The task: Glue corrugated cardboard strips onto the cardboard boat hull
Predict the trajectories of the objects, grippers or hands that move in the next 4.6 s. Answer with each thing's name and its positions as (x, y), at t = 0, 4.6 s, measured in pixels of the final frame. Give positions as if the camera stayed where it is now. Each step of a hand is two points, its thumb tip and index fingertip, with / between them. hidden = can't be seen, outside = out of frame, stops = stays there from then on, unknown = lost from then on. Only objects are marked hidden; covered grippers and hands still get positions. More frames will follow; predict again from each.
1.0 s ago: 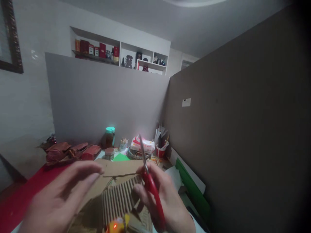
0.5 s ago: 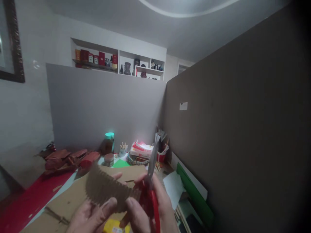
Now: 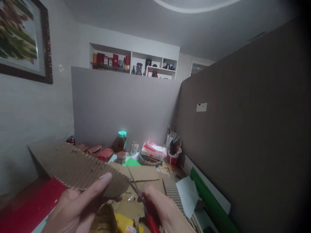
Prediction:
red-handled scissors: (145, 207) outside
tapered corrugated cardboard strip: (85, 172) outside
left hand: (110, 173)/(110, 162) outside
right hand: (130, 232)/(145, 213) (127, 217)/(126, 204)

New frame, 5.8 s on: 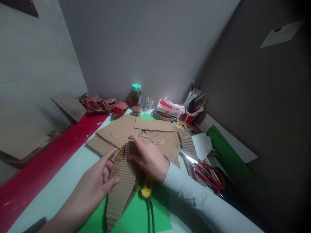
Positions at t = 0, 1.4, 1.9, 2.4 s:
tapered corrugated cardboard strip: (123, 183) (149, 177) (151, 178) (142, 193)
cardboard boat hull: (132, 186) (150, 182) (151, 182) (140, 196)
right hand: (132, 158)/(128, 140) (155, 156)/(154, 145) (155, 167)/(150, 148) (140, 190)/(140, 158)

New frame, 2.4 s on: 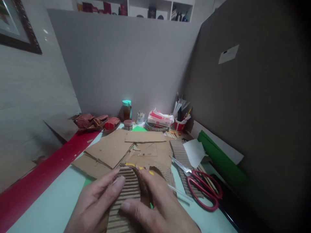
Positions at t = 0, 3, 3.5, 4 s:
cardboard boat hull: (123, 216) (123, 211) (127, 216) (131, 216)
right hand: (124, 207)/(126, 172) (139, 181)/(137, 182) (138, 181)/(132, 175) (139, 181)/(132, 178)

